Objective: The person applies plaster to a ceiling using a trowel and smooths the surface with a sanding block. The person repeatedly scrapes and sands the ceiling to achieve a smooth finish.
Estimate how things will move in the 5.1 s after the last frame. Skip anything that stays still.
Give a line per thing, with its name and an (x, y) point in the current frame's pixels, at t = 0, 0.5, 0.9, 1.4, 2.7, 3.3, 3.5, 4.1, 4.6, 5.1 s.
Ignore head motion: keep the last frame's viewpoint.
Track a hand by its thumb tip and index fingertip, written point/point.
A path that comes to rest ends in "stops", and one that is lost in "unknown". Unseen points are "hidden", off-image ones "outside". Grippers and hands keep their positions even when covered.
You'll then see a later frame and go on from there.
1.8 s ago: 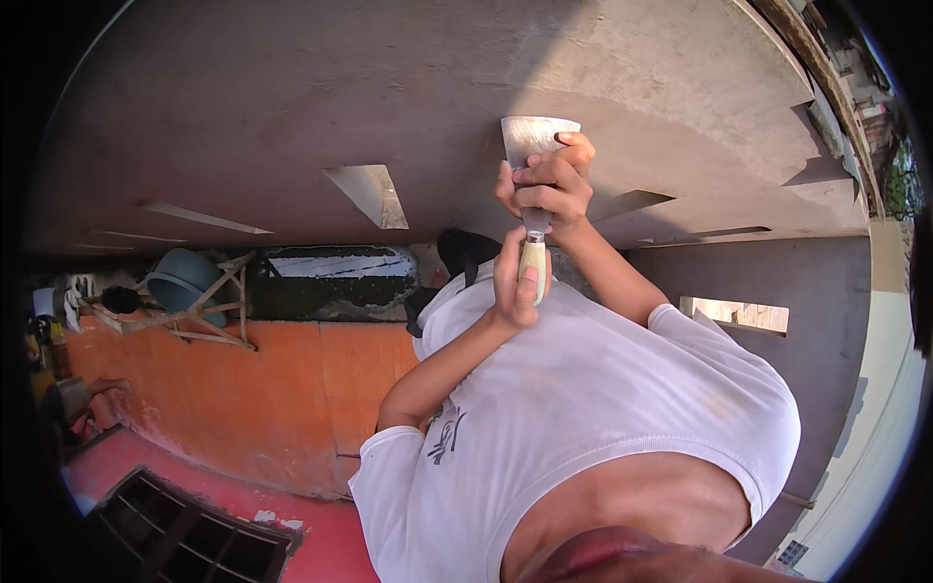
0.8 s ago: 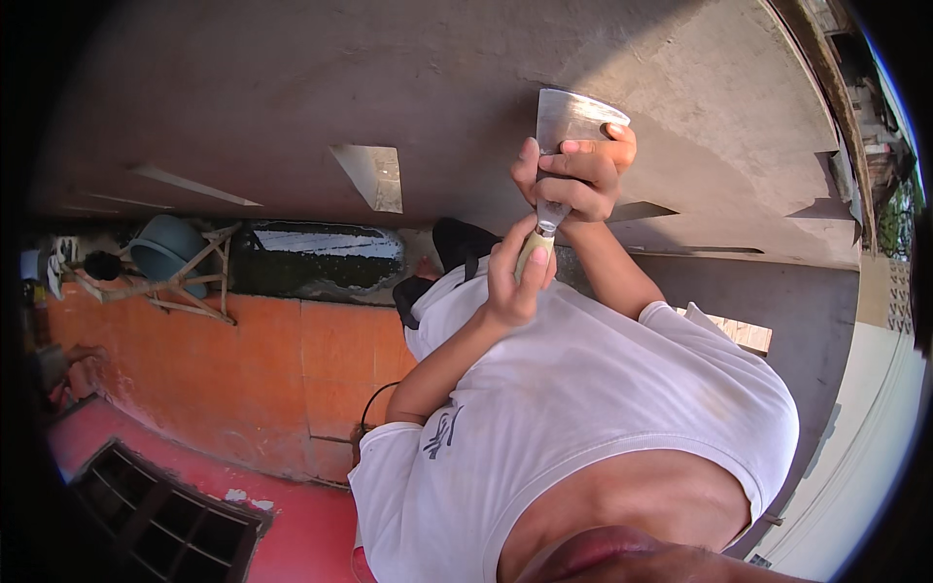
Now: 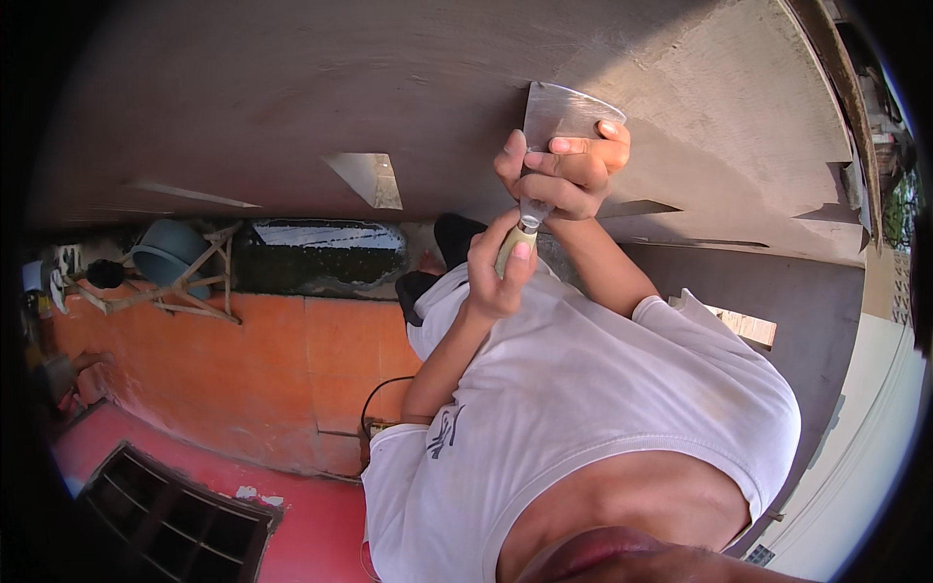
metal putty knife with pale green handle: (547, 179) (546, 179) (536, 180) (535, 183) (549, 156) (552, 191) (546, 188) (532, 186) stops
left hand: (525, 246)/(534, 212) (521, 247)/(529, 214) (511, 246)/(520, 211) (509, 248)/(519, 212) (533, 235)/(541, 192) (533, 261)/(544, 216) (529, 263)/(539, 217) (515, 250)/(519, 222) (511, 258)/(524, 216) (516, 264)/(528, 223)
right hand: (508, 143)/(518, 192) (507, 141)/(518, 189) (497, 144)/(511, 191) (497, 146)/(510, 195) (494, 109)/(518, 164) (516, 152)/(530, 198) (507, 153)/(521, 196) (493, 149)/(503, 194) (488, 147)/(505, 190) (496, 152)/(511, 195)

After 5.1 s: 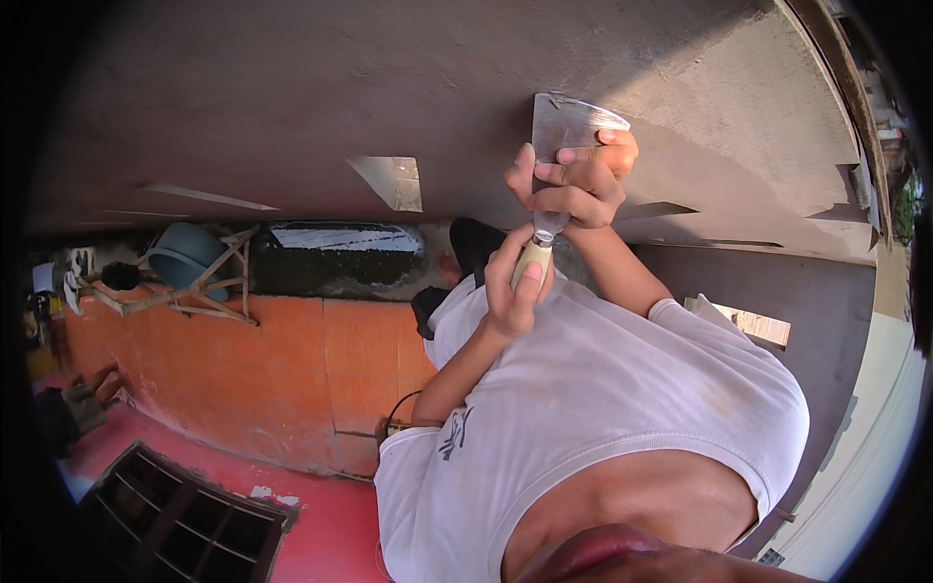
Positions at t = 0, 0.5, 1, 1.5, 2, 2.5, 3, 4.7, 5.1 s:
metal putty knife with pale green handle: (555, 194) (543, 186) (557, 187) (535, 185) (554, 189) (555, 194) (551, 169) (518, 234) (518, 217)
left hand: (539, 265)/(549, 226) (526, 244)/(523, 218) (551, 254)/(554, 218) (518, 234)/(518, 214) (546, 259)/(551, 229) (547, 255)/(553, 234) (537, 249)/(526, 203) (492, 304)/(493, 266) (505, 294)/(508, 249)
right hand: (518, 157)/(534, 199) (509, 152)/(523, 204) (519, 151)/(537, 197) (502, 148)/(517, 193) (512, 158)/(533, 201) (515, 163)/(534, 203) (497, 129)/(527, 181) (548, 195)/(533, 163) (577, 212)/(541, 182)

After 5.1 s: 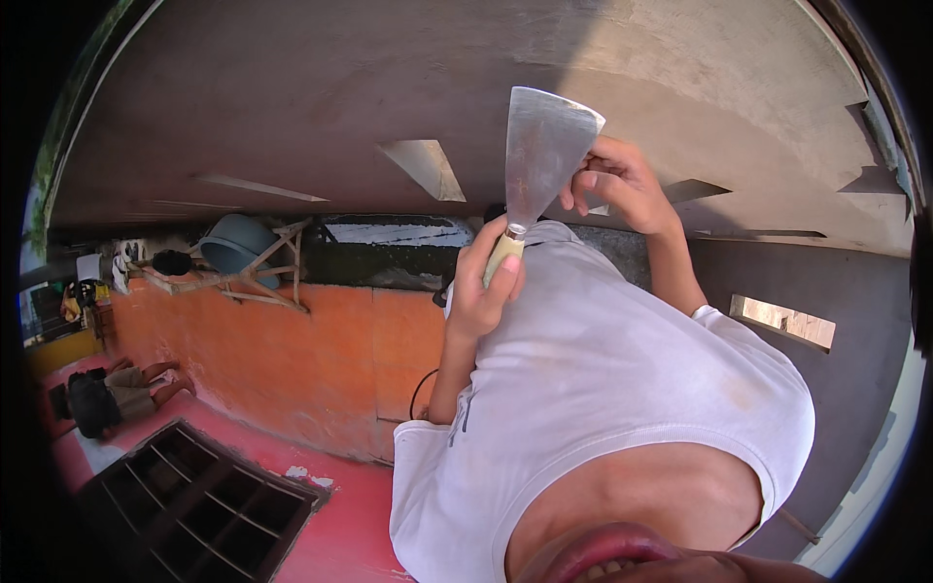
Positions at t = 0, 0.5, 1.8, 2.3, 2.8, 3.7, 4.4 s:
metal putty knife with pale green handle: (531, 187) (584, 171) (554, 164) (550, 165) (557, 168) (557, 169) (535, 166)
left hand: (518, 261)/(524, 219) (575, 239)/(581, 200) (550, 223)/(560, 199) (542, 227)/(551, 197) (550, 232)/(557, 201) (550, 233)/(558, 204) (529, 227)/(538, 195)
right hand: (582, 175)/(546, 149) (598, 117)/(574, 127) (559, 130)/(551, 107) (555, 130)/(544, 113) (559, 139)/(550, 113) (560, 144)/(556, 122) (539, 136)/(531, 108)

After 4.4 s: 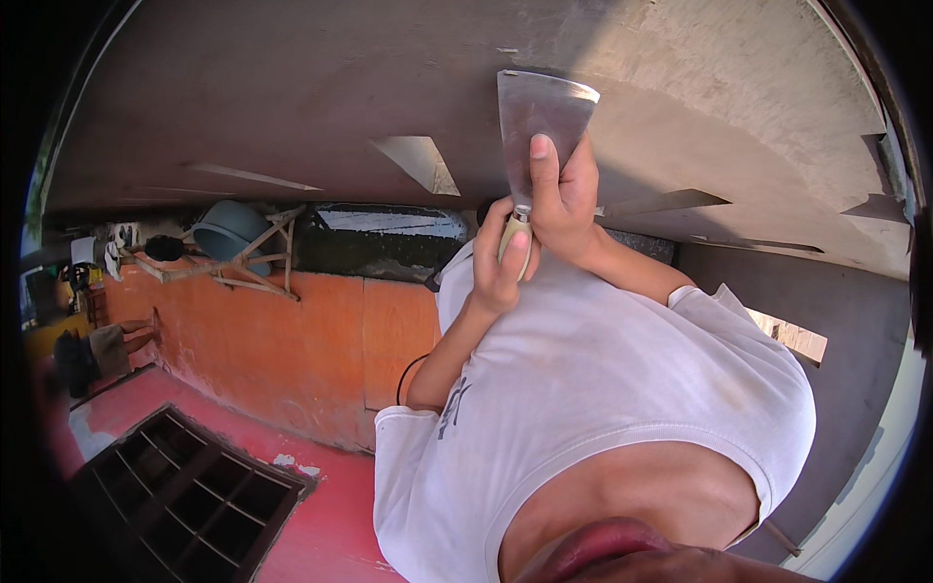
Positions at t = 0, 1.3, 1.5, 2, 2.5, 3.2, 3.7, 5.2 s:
metal putty knife with pale green handle: (531, 172) (540, 161) (542, 157) (555, 155) (559, 154) (556, 150) (549, 139) (577, 173)
left hand: (521, 235)/(532, 201) (538, 221)/(545, 185) (537, 218)/(543, 184) (556, 217)/(554, 186) (563, 216)/(555, 180) (558, 216)/(546, 180) (546, 210)/(551, 169) (564, 232)/(576, 217)
right hand: (536, 142)/(529, 111) (542, 124)/(533, 106) (547, 125)/(535, 105) (563, 122)/(556, 120) (570, 121)/(566, 106) (563, 119)/(559, 105) (564, 101)/(557, 102) (588, 153)/(582, 126)

